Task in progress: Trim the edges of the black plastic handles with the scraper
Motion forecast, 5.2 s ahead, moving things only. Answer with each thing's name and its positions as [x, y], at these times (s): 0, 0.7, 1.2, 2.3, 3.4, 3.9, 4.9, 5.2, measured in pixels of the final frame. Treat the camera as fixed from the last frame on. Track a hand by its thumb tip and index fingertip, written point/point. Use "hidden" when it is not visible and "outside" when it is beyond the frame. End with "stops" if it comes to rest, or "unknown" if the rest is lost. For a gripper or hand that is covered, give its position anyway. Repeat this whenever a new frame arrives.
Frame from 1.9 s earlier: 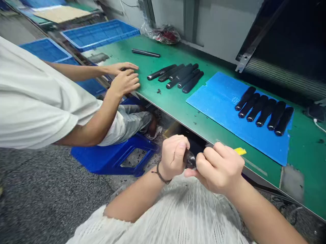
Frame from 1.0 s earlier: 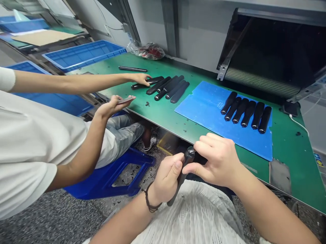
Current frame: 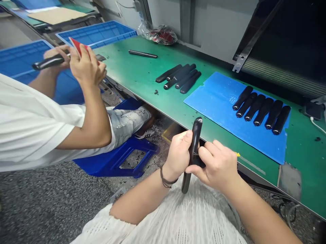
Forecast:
yellow-handled scraper: [237, 155] [228, 160] [226, 163] [183, 163] [225, 159] [232, 164] [242, 157] [239, 151]
black plastic handle: [193, 155] [189, 142] [181, 137] [163, 141] [183, 163] [188, 159] [194, 156] [191, 165]
left hand: [192, 128]/[193, 147] [187, 114]/[191, 133] [172, 110]/[182, 122] [147, 125]/[155, 130] [180, 154]/[178, 157] [183, 147]/[183, 156] [192, 143]/[185, 156] [200, 148]/[193, 166]
right hand: [185, 170]/[206, 160] [176, 190]/[201, 170] [180, 177]/[202, 174] [172, 163]/[176, 159] [178, 180]/[200, 172] [184, 172]/[204, 172] [190, 168]/[212, 165] [201, 158]/[215, 163]

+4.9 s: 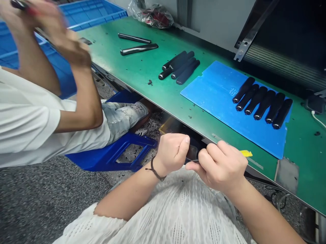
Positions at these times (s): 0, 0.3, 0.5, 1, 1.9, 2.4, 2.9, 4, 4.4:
yellow-handled scraper: [243, 154] [240, 148] [218, 144] [220, 143] [238, 135] [325, 76] hidden [184, 169] [187, 161]
black plastic handle: [191, 152] [188, 161] [186, 155] [191, 144] [190, 140] [189, 80] [184, 71] stops
black plastic handle: hidden hidden hidden hidden hidden outside hidden [152, 129] [152, 126]
left hand: [189, 138]/[182, 152] [198, 144]/[191, 162] [193, 141]/[186, 161] [198, 142]/[183, 150] [197, 119]/[196, 138] [199, 83]/[195, 79] [228, 65]/[223, 66] [140, 114]/[153, 109] [141, 117]/[160, 116]
right hand: [187, 166]/[210, 162] [199, 155]/[213, 160] [211, 147]/[212, 139] [215, 143]/[219, 145] [232, 130]/[243, 136] [316, 79]/outside unknown

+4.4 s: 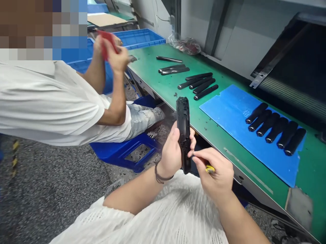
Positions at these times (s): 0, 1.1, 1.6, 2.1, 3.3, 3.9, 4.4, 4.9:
yellow-handled scraper: [207, 167] hidden [262, 131] [245, 145] [230, 158] [224, 162] [189, 161] [204, 171]
black plastic handle: [184, 134] [179, 144] [188, 147] [197, 150] hidden [184, 136] [178, 136] [192, 159]
right hand: [198, 161]/[194, 159] [209, 138]/[205, 138] [200, 139]/[226, 135] [194, 154]/[215, 150] [181, 182]/[204, 166] [183, 165]/[199, 167] [181, 163]/[184, 154] [192, 169]/[197, 166]

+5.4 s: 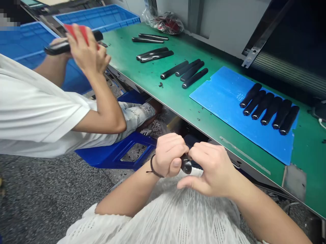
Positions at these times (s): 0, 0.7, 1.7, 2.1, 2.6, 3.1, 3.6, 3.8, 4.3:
yellow-handled scraper: [215, 161] [240, 152] [255, 142] [244, 148] [235, 155] [227, 158] [224, 161] [225, 162] [212, 153]
black plastic handle: [185, 163] [191, 156] [193, 165] [192, 162] [193, 150] [188, 140] [182, 135] [179, 136] [168, 131]
left hand: [181, 163]/[186, 158] [187, 152]/[191, 156] [196, 142]/[199, 153] [197, 133]/[199, 145] [194, 122]/[200, 133] [189, 108]/[194, 120] [175, 106]/[184, 114] [172, 108]/[180, 115] [157, 105]/[166, 110]
right hand: [176, 190]/[197, 165] [188, 163]/[205, 156] [197, 149]/[218, 148] [189, 162]/[211, 152] [187, 166]/[205, 160] [178, 183]/[200, 168] [178, 176]/[198, 170] [179, 171]/[198, 169] [204, 151]/[188, 136]

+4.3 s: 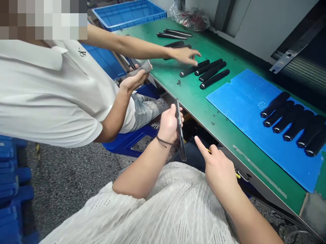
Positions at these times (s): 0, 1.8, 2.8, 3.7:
yellow-handled scraper: [224, 163] outside [220, 150] [215, 166]
black plastic handle: [180, 131] [215, 71] stops
black plastic handle: hidden outside [187, 138] [200, 138]
left hand: [173, 103]/[181, 110] [256, 97]/[268, 93] [181, 120]/[196, 119] [194, 138]/[207, 138]
right hand: [215, 159]/[201, 140] outside [213, 147]/[219, 136] [199, 157]/[198, 162]

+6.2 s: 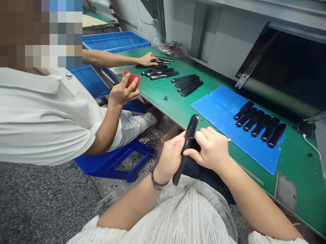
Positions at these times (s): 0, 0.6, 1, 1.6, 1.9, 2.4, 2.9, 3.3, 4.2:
yellow-handled scraper: [228, 140] [222, 147] [226, 149] [223, 160] [217, 160] [205, 167] [202, 168] [234, 159] [215, 149]
black plastic handle: hidden [187, 143] [190, 144] [186, 136] [176, 134] [181, 139] [189, 166] [193, 166] [195, 172]
right hand: [183, 150]/[202, 144] [179, 159]/[196, 153] [183, 163]/[199, 155] [181, 169]/[198, 168] [188, 162]/[195, 165] [190, 165]/[194, 165] [197, 181]/[202, 169] [189, 181]/[207, 172] [207, 164]/[214, 153]

